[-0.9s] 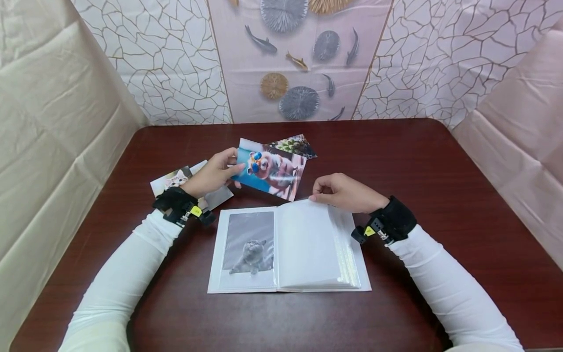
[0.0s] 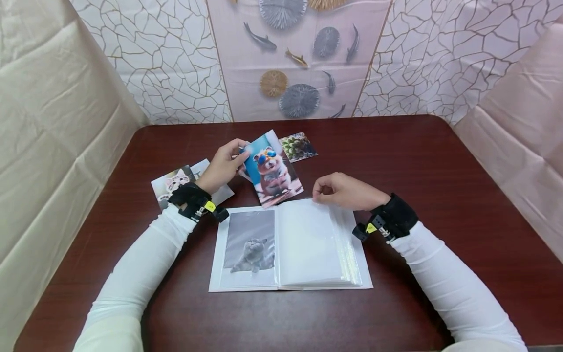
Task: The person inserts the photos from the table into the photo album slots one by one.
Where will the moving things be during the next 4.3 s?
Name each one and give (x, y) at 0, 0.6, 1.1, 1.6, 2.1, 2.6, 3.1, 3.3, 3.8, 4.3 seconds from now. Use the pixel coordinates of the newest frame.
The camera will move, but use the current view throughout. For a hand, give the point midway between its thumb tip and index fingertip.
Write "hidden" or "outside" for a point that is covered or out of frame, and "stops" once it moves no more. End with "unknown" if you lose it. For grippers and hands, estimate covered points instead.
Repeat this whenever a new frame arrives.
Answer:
hamster with sunglasses photo: (273, 169) (279, 166) (287, 168) (293, 171) (297, 169) (297, 168) (297, 170) stops
left hand: (257, 150) (269, 142) (280, 142) (284, 157) (284, 165) (285, 166) (284, 159) stops
right hand: (321, 200) (320, 198) (320, 197) (322, 190) (320, 189) stops

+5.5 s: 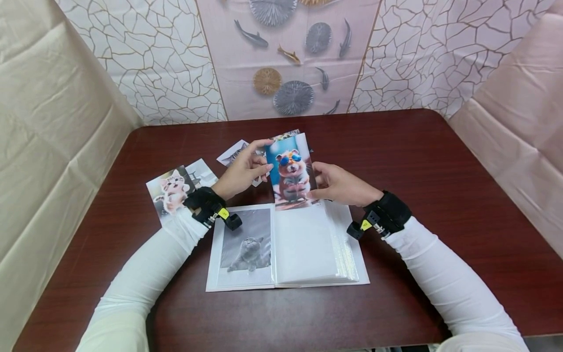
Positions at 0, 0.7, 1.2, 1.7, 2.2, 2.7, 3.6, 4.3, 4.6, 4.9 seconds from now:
hamster with sunglasses photo: (292, 172) (293, 172) (293, 175) (293, 177) (294, 181) (294, 183) (295, 192) (296, 199) (296, 201) (298, 204)
left hand: (278, 153) (278, 153) (279, 155) (280, 157) (280, 159) (280, 161) (282, 169) (283, 173) (284, 175) (286, 177)

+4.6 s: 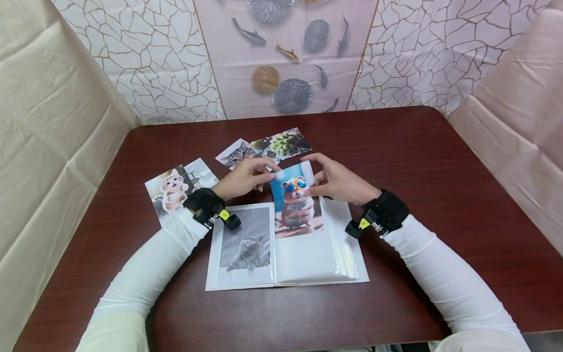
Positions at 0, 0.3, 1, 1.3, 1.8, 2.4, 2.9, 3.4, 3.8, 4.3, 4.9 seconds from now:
hamster with sunglasses photo: (296, 199) (297, 203) (298, 207) (298, 210) (298, 214) (300, 218) (298, 222) (299, 226) (299, 227) (299, 231) (300, 234)
left hand: (283, 173) (285, 176) (286, 181) (287, 182) (287, 186) (288, 190) (289, 192) (289, 194) (290, 196) stops
right hand: (309, 175) (309, 178) (310, 183) (310, 184) (311, 185) (311, 188) stops

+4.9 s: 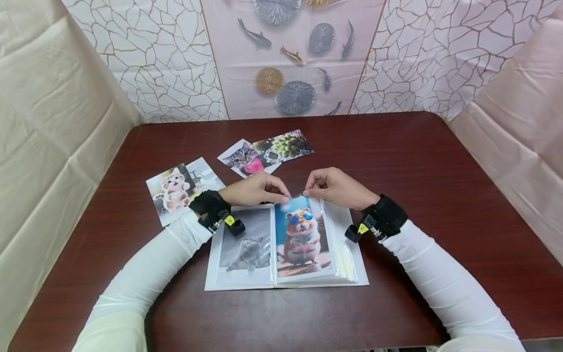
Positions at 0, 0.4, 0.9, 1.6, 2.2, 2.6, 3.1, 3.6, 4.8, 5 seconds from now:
hamster with sunglasses photo: (301, 236) (301, 234) (296, 231) (291, 230) hidden hidden hidden hidden hidden hidden
white photo album sleeve page: (303, 237) (302, 236) (296, 233) (292, 232) (275, 235) (265, 238) (254, 240) (248, 243) stops
left hand: (294, 200) (297, 198) (297, 198) (290, 197) (278, 191) (267, 192) (260, 197) (254, 200) (233, 183) (217, 173)
right hand: (312, 193) (308, 186) (306, 172) (302, 183) (301, 201) (302, 206) stops

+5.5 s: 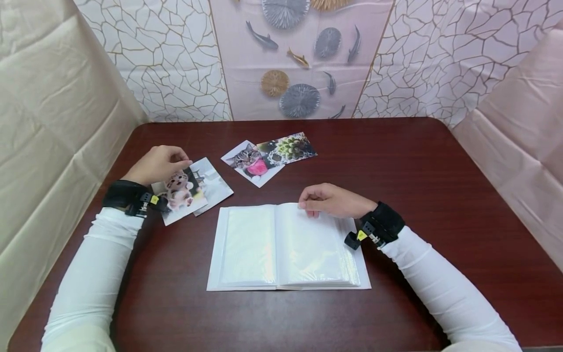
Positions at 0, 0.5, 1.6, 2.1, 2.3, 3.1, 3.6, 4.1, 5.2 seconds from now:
white kitten photo: (179, 193) (179, 193) (181, 190) (192, 184) (199, 186) (227, 195) (237, 198) (242, 187) (264, 168)
left hand: (196, 164) (184, 169) (183, 164) (194, 158) (202, 157) (226, 160) (235, 162) (231, 153) (244, 197)
right hand: (306, 208) (306, 207) (306, 207) (305, 208) (303, 208) (289, 200) (272, 185) (269, 179) (288, 166)

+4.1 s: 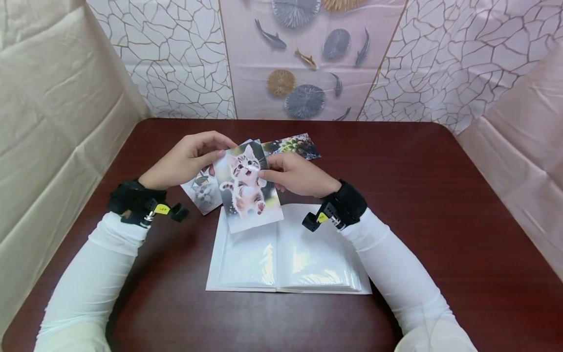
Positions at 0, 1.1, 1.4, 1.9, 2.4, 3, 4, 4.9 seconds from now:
white kitten photo: (248, 188) (269, 169) (271, 167) (271, 167) (270, 168) (270, 170) (270, 171) (269, 165)
left hand: (236, 152) (247, 197) (251, 202) (248, 211) (254, 210) (260, 205) (268, 203) (246, 205)
right hand: (273, 179) (293, 167) stops

